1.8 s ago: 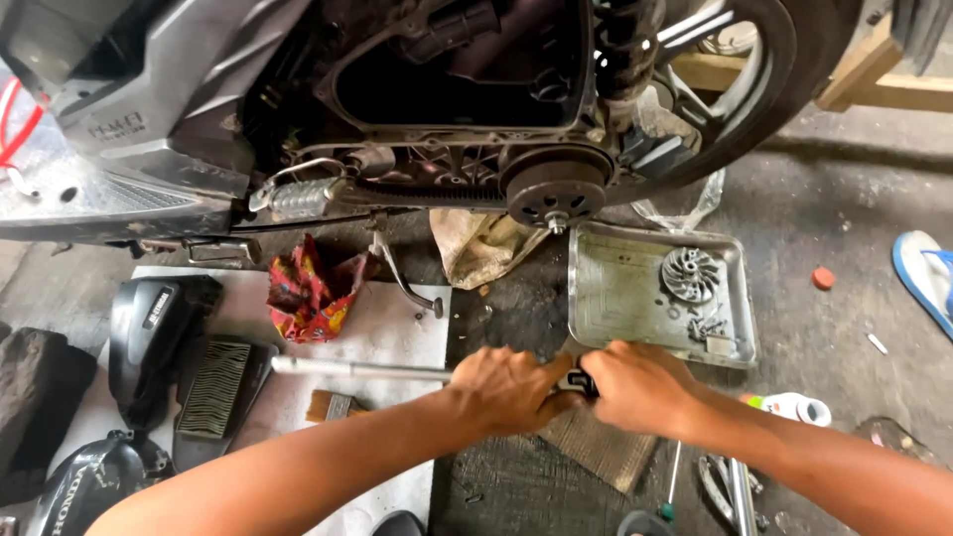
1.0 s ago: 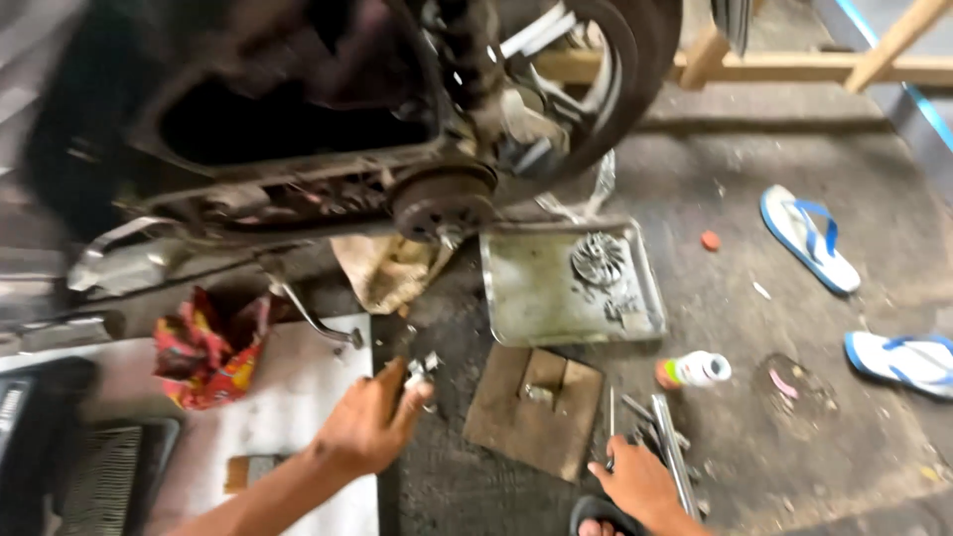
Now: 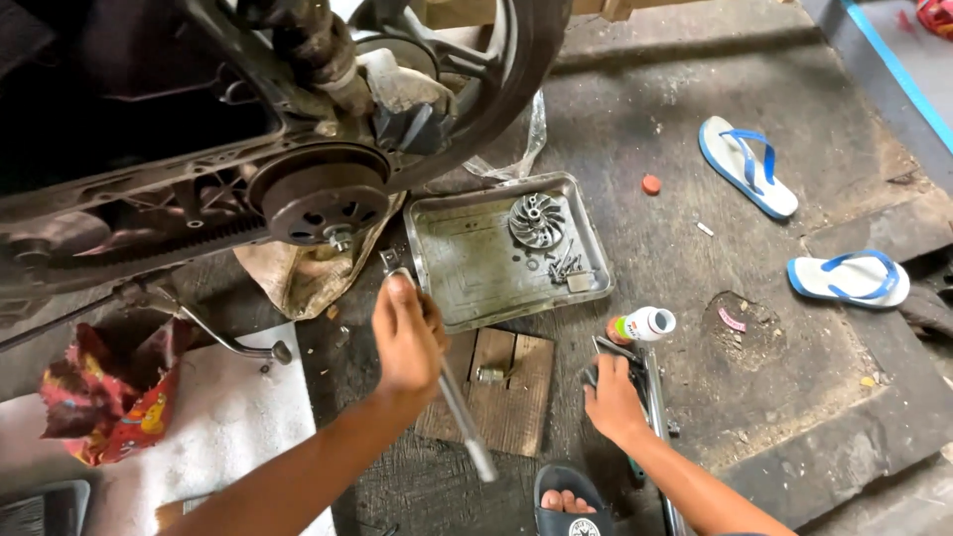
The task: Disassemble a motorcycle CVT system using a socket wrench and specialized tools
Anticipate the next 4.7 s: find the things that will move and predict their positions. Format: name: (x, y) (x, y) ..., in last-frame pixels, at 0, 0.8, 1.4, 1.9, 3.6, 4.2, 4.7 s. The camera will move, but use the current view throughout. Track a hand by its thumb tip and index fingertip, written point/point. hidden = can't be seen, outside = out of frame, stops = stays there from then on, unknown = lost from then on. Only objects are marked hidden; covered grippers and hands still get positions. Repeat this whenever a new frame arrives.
long chrome socket wrench handle: (439, 372) (589, 416) (606, 413) stops
black deep socket: (631, 372) (596, 380) (616, 391) stops
short silver socket: (490, 375) (490, 375) (490, 375) (500, 358) (623, 386) stops
small white drink bottle: (640, 325) (640, 325) (664, 294) (711, 242) (713, 269) stops
left hand: (401, 279)/(423, 304) (564, 373)/(555, 362) (574, 380)/(566, 372) (506, 358)/(504, 351) (304, 269)/(340, 273) (246, 212)/(292, 223) (250, 235)/(291, 237)
right hand: (593, 393)/(598, 364) (591, 423)/(587, 400) (633, 308)/(651, 298) (673, 260)/(702, 252) (375, 254)/(377, 282) (379, 210)/(358, 241) (407, 202)/(377, 234)

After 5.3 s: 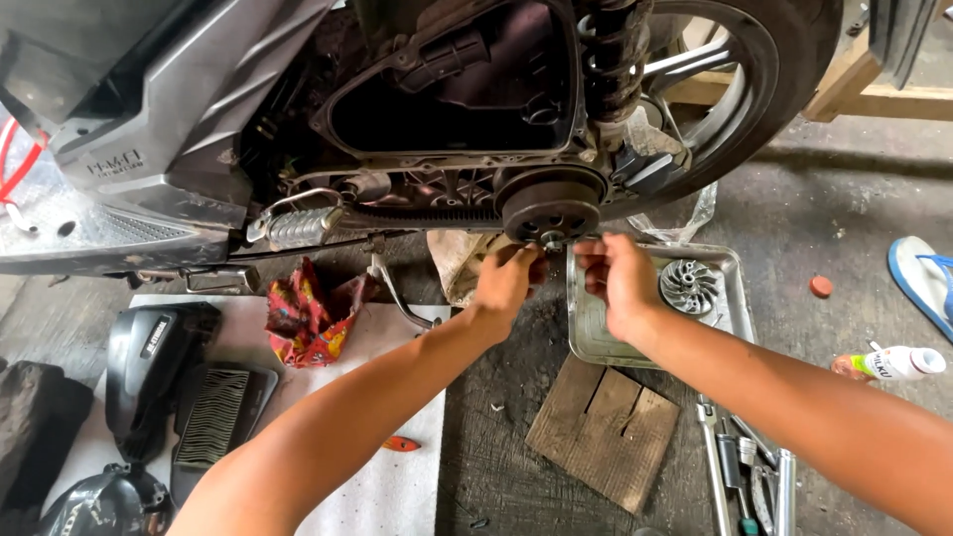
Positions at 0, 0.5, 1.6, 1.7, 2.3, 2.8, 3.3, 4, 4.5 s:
small clutch nut: (552, 241) (550, 245) (550, 249) (550, 249) (552, 260) (557, 305) (690, 304) (664, 322) (671, 330)
left hand: (532, 247)/(545, 261) (531, 249)/(536, 248) (544, 254)/(538, 252) (544, 256)/(539, 253) (554, 272)/(548, 262) (554, 307)/(556, 320) (528, 345)/(527, 349) (521, 351)/(518, 354) (513, 254)/(494, 216)
right hand: (607, 233)/(575, 245) (571, 261)/(560, 241) (556, 259)/(562, 248) (556, 259)/(562, 246) (557, 272)/(557, 256) (549, 316)/(548, 302) (683, 316)/(686, 310) (666, 335)/(662, 320) (626, 259)/(629, 234)

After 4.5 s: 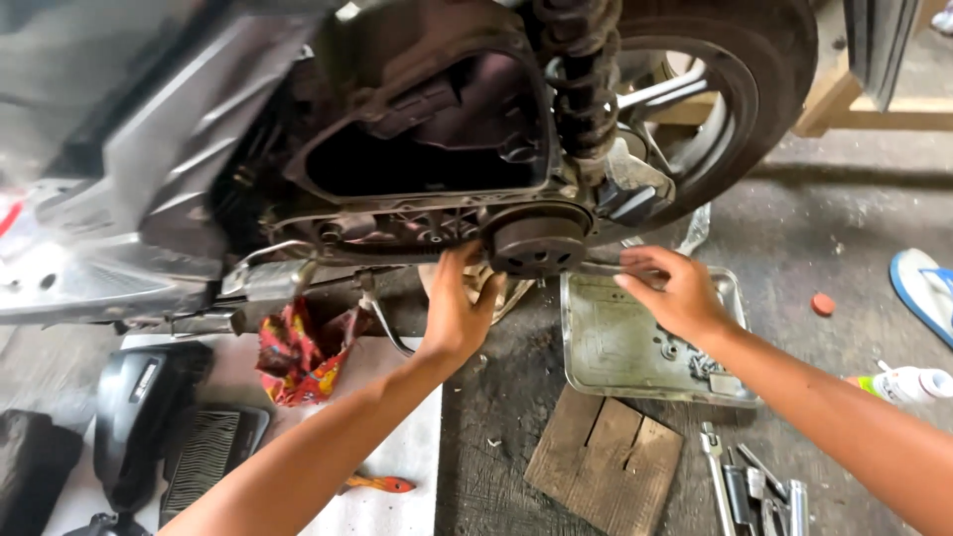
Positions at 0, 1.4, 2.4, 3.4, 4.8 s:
dark clutch bell with holes: (538, 247) (526, 251) (534, 270) (568, 398) (597, 304)
left hand: (498, 280)/(477, 243) (487, 268)/(480, 241) (495, 286)/(488, 261) (561, 390)/(554, 403) (317, 242)/(347, 257)
right hand: (614, 279)/(616, 254) (563, 263)/(571, 236) (571, 282)/(580, 257) (572, 450)/(572, 367) (590, 333)/(612, 289)

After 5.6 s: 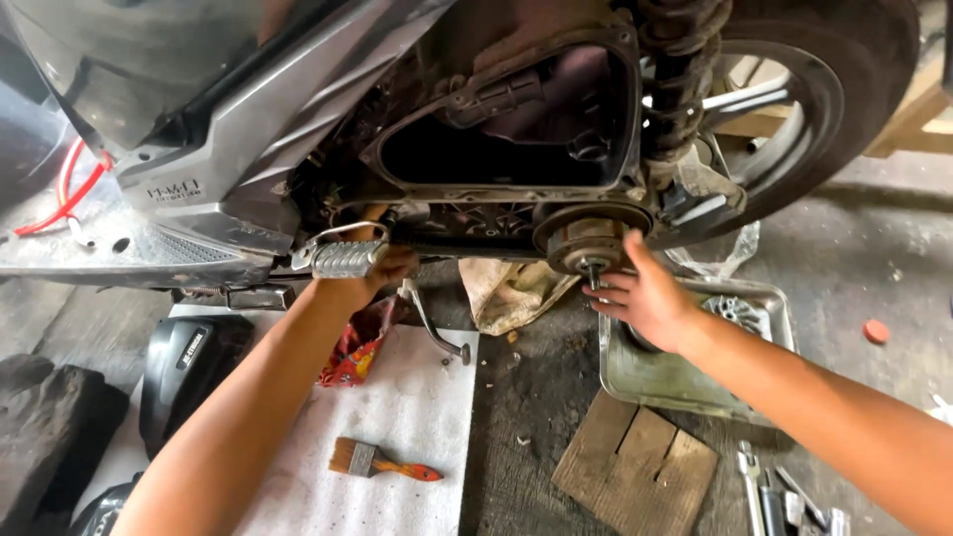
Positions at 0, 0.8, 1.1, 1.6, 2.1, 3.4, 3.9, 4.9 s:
clutch and driven pulley assembly: (588, 238) (592, 272) (598, 308) (652, 369) (640, 399) (664, 469) (685, 471) (685, 471)
black toothed drive belt: (474, 241) (487, 249) (507, 283) (586, 323) (627, 337) (524, 405) (527, 352) (510, 324)
left hand: (380, 234)/(390, 225) (376, 240)/(397, 251) (391, 278)/(397, 268) (510, 341)/(522, 359) (546, 359)/(547, 390) (423, 340)/(425, 379) (440, 321)/(438, 340) (446, 341)/(433, 326)
right hand: (636, 225)/(614, 248) (598, 252)/(604, 267) (589, 299)/(630, 301) (616, 398)/(686, 365) (619, 445)/(673, 366) (674, 507)/(671, 436) (605, 372)/(621, 343) (570, 338)/(586, 330)

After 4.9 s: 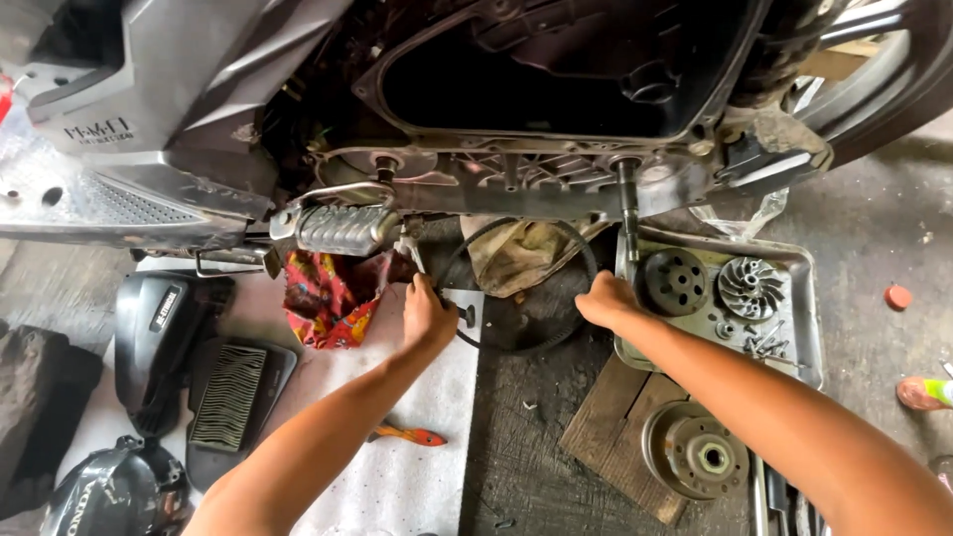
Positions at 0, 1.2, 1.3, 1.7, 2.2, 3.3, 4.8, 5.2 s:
round metal variator pulley: (380, 164) (404, 140) (404, 139) (391, 140) (396, 175) (762, 346) (674, 335) (678, 333)
small metal variator bushing: hidden hidden hidden hidden hidden (760, 344) (732, 293) (740, 297)
left hand: (449, 304)/(434, 287) (358, 216)/(351, 209) (359, 215)/(352, 209) (374, 190)/(368, 191) (392, 205)/(389, 219) (751, 318)/(719, 314) (650, 325)/(639, 319) (662, 320)/(643, 311)
right hand: (583, 300)/(600, 291) (436, 148)/(453, 128) (432, 137)/(451, 127) (419, 147)/(432, 132) (417, 213)/(413, 171) (759, 337)/(748, 328) (717, 306)/(726, 283) (694, 346)/(695, 281)

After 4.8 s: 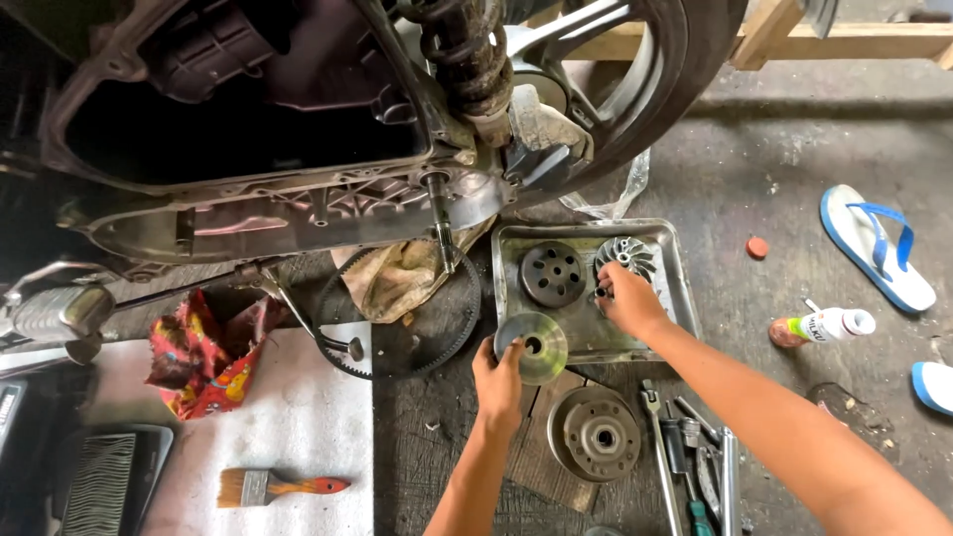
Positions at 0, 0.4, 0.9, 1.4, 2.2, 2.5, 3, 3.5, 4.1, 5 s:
round metal variator pulley: (530, 347) (531, 345) (537, 346) (549, 340) (601, 324) (572, 325) (570, 326) (584, 325) (588, 317) (594, 304)
ramp plate with orange sliders and rollers: hidden hidden hidden (530, 376) (536, 380) (536, 388) (557, 432) (536, 435) (476, 401) (452, 390)
left hand: (517, 339)/(514, 333) (523, 333)/(515, 325) (475, 324)/(524, 309) (506, 323)/(540, 316) (481, 344)/(538, 338) (471, 352)/(537, 342) (514, 393)/(555, 399) (508, 403)/(536, 401) (445, 381)/(464, 369) (419, 377)/(443, 361)
right hand: (600, 303)/(602, 279) (548, 355)/(548, 288) (546, 387)/(537, 311) (542, 387)/(545, 312) (588, 321)/(591, 312) (571, 336)/(578, 311) (576, 330)/(585, 294) (594, 326)/(600, 290) (516, 333)/(521, 310) (597, 356)/(602, 345)

